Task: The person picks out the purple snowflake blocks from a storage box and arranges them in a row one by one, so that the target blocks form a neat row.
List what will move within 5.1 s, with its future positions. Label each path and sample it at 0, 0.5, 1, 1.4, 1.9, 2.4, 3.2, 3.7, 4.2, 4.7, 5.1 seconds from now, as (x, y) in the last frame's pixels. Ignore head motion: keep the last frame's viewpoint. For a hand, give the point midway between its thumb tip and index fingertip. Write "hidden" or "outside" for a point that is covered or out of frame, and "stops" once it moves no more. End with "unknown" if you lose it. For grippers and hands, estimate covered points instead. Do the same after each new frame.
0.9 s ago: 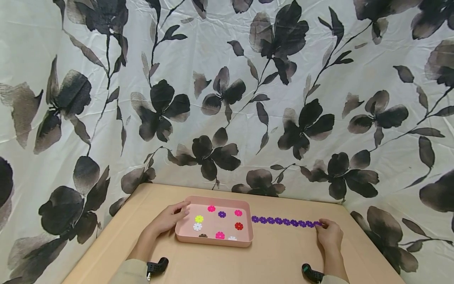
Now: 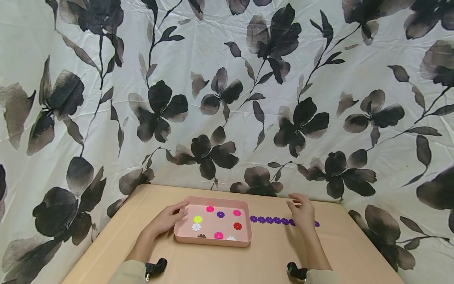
purple snowflake block: (221, 215) (221, 215) (221, 215) (221, 215) (221, 215) (222, 213) (222, 213) (225, 205) (240, 201) (258, 192) (272, 190)
right hand: (288, 199) (266, 198) (249, 198) (233, 203) (220, 208) (217, 216) (219, 216) (223, 206) (239, 202) (257, 193) (272, 190)

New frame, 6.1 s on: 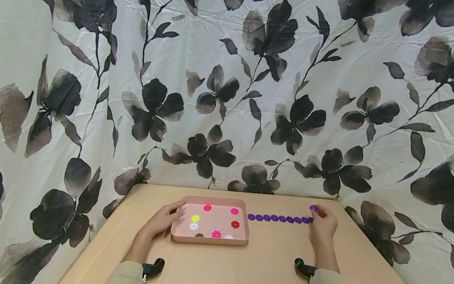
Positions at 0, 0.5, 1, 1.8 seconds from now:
purple snowflake block: (313, 207) (319, 217) stops
right hand: (316, 209) (321, 219) stops

